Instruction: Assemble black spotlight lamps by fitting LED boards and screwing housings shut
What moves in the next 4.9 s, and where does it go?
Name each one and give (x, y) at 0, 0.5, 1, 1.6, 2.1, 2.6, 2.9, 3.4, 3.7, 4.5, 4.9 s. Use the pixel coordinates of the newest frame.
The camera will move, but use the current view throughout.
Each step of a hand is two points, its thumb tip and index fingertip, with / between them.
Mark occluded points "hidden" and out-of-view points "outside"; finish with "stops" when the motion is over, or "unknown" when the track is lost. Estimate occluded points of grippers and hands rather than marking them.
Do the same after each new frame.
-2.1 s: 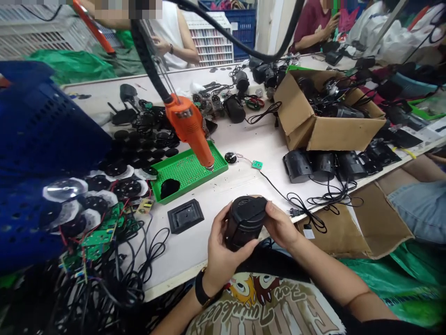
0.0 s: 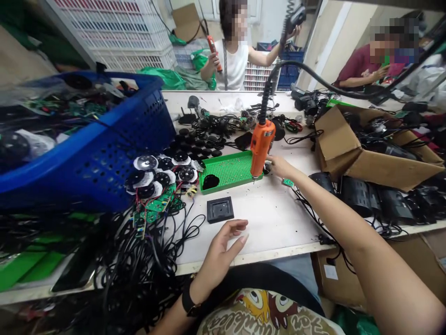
orange electric screwdriver: (261, 146) (261, 146) (261, 146) (261, 146) (261, 146) (261, 146) (261, 146) (261, 146) (261, 146) (254, 191) (241, 205)
white LED module with wired circuit board: (267, 168) (272, 196) (268, 218) (268, 221) (269, 221) (264, 218) (236, 222) (221, 227) (242, 223) stops
black perforated disc: (267, 167) (270, 193) (268, 211) (272, 211) (271, 208) (270, 206) (234, 213) (219, 223) (239, 220) (235, 219) (235, 219)
black rectangular plastic holder: (220, 209) (220, 209) (220, 209) (220, 209) (220, 209) (220, 209) (220, 209) (231, 214) (249, 219) stops
left hand: (246, 234)/(247, 224) (256, 232)/(256, 220) (273, 226)/(264, 208) (274, 231)/(260, 217) (270, 229)/(260, 217) (267, 228)/(254, 215) (244, 228)/(227, 212) (231, 230)/(223, 211) (244, 226)/(241, 210) (251, 231)/(240, 209) (248, 228)/(241, 211)
right hand: (272, 166)/(261, 162) (282, 189)/(275, 191) (277, 218)/(276, 207) (274, 218)/(275, 199) (273, 209)/(275, 197) (270, 210)/(271, 198) (252, 212)/(245, 205) (243, 223)/(229, 200) (260, 216)/(252, 196) (280, 187)/(256, 166) (266, 213)/(256, 183)

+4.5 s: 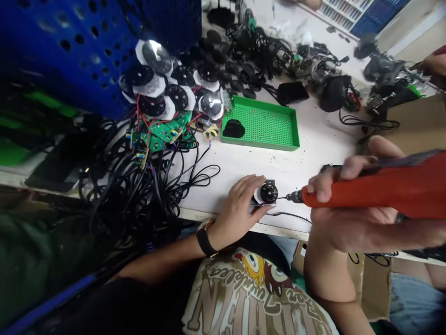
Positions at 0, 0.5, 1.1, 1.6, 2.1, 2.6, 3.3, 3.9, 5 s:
orange electric screwdriver: (387, 189) (369, 212) (365, 212) (397, 204) (416, 201) (417, 210) (398, 178) (399, 191) (344, 144)
black perforated disc: (269, 193) (267, 192) (267, 193) (268, 197) (296, 196) (330, 195) (330, 195) (330, 195) (305, 187)
left hand: (271, 207)/(270, 181) (267, 202)/(268, 183) (266, 202)/(268, 183) (264, 199)/(267, 183) (267, 201)/(267, 184) (271, 207)/(272, 185) (274, 204)/(275, 187) (287, 210)/(287, 208) (262, 189)/(264, 178)
right hand: outside/(375, 141) (409, 243)/(384, 173) (329, 207)/(331, 170) (357, 193)/(377, 173) (382, 183)/(405, 169) (425, 193)/(437, 175) (364, 173)/(373, 153) (368, 181)/(395, 167) (306, 194)/(308, 187)

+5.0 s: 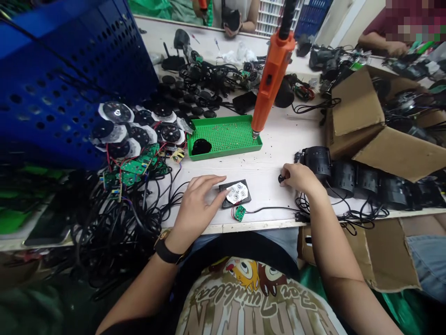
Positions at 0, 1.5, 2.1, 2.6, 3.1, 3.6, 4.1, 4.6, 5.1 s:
white LED module with wired circuit board: (237, 193) (237, 193) (237, 192) (237, 192) (238, 191) (237, 186) (228, 188) (231, 188) (236, 194)
black perforated disc: (282, 178) (280, 187) (262, 201) (202, 145) hidden hidden hidden hidden hidden
left hand: (227, 189)/(227, 179) (241, 208)/(243, 195) (245, 207)/(253, 212) (198, 149)/(194, 149) (241, 203)/(238, 185) (242, 197)/(236, 184) (231, 201)/(231, 184) (237, 194)/(232, 189) (236, 200)/(242, 183)
right hand: (284, 183)/(284, 177) (278, 186)/(281, 186) (269, 197)/(262, 193) (262, 183)/(257, 182) (244, 197)/(241, 185) (276, 175)/(279, 170) (260, 180)/(257, 175) (238, 213)/(237, 210) (252, 214)/(237, 207)

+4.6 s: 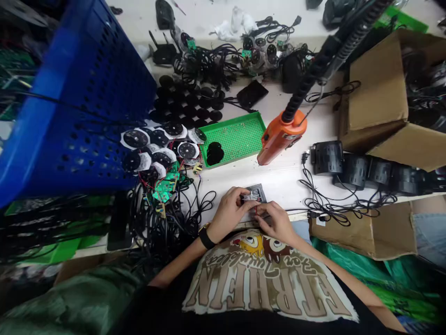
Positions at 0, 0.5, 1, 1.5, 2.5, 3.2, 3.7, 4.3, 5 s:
orange electric screwdriver: (282, 136) (282, 136) (282, 136) (282, 136) (320, 144) (310, 130) (310, 130) (307, 124) (310, 151)
white LED module with wired circuit board: (250, 197) (257, 208) (261, 206) (253, 197) (248, 194) (245, 192) (249, 190) stops
left hand: (255, 200)/(250, 195) (254, 203)/(258, 190) (251, 201)/(267, 190) (251, 198)/(256, 189) (252, 192)/(253, 183) (253, 190)/(250, 183) (254, 190)/(255, 183) (255, 190)/(251, 181) (250, 195)/(259, 197)
right hand: (258, 216)/(256, 213) (272, 223)/(258, 216) (267, 219)/(264, 212) (259, 208)/(257, 200) (278, 170)/(301, 135) (263, 199)/(257, 194) (260, 203)/(258, 202) (286, 153)/(297, 120) (303, 177)/(271, 150)

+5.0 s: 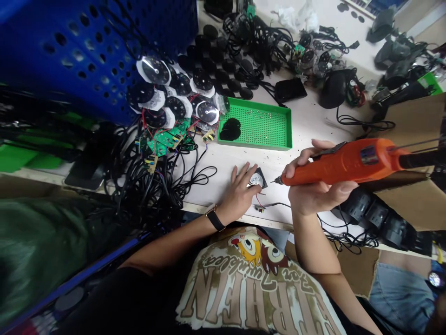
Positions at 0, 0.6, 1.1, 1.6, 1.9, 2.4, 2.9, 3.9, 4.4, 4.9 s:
orange electric screwdriver: (345, 164) (323, 182) (323, 184) (309, 177) (297, 165) (291, 161) hidden hidden (338, 176) (306, 177)
right hand: (350, 183)/(315, 145) (329, 212)/(293, 159) (280, 172)/(290, 164) (266, 170)/(270, 162) (267, 164)/(278, 149) (302, 189)/(286, 148) unknown

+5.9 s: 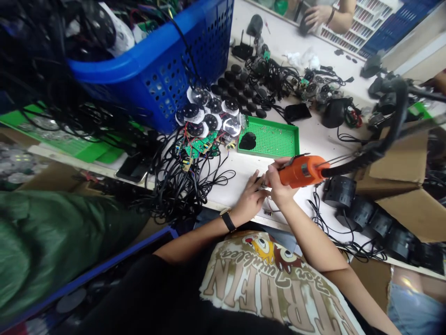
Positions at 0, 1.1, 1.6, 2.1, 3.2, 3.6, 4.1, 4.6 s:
orange electric screwdriver: hidden (305, 178) (303, 181) (348, 172) (328, 144) (363, 165) (334, 178) (326, 178)
left hand: (263, 194)/(270, 196) (264, 196)/(272, 196) (263, 196)/(273, 193) (262, 195)/(270, 195) (266, 187)/(271, 179) (278, 195)/(277, 188) (270, 198)/(271, 200) (267, 200)/(269, 201)

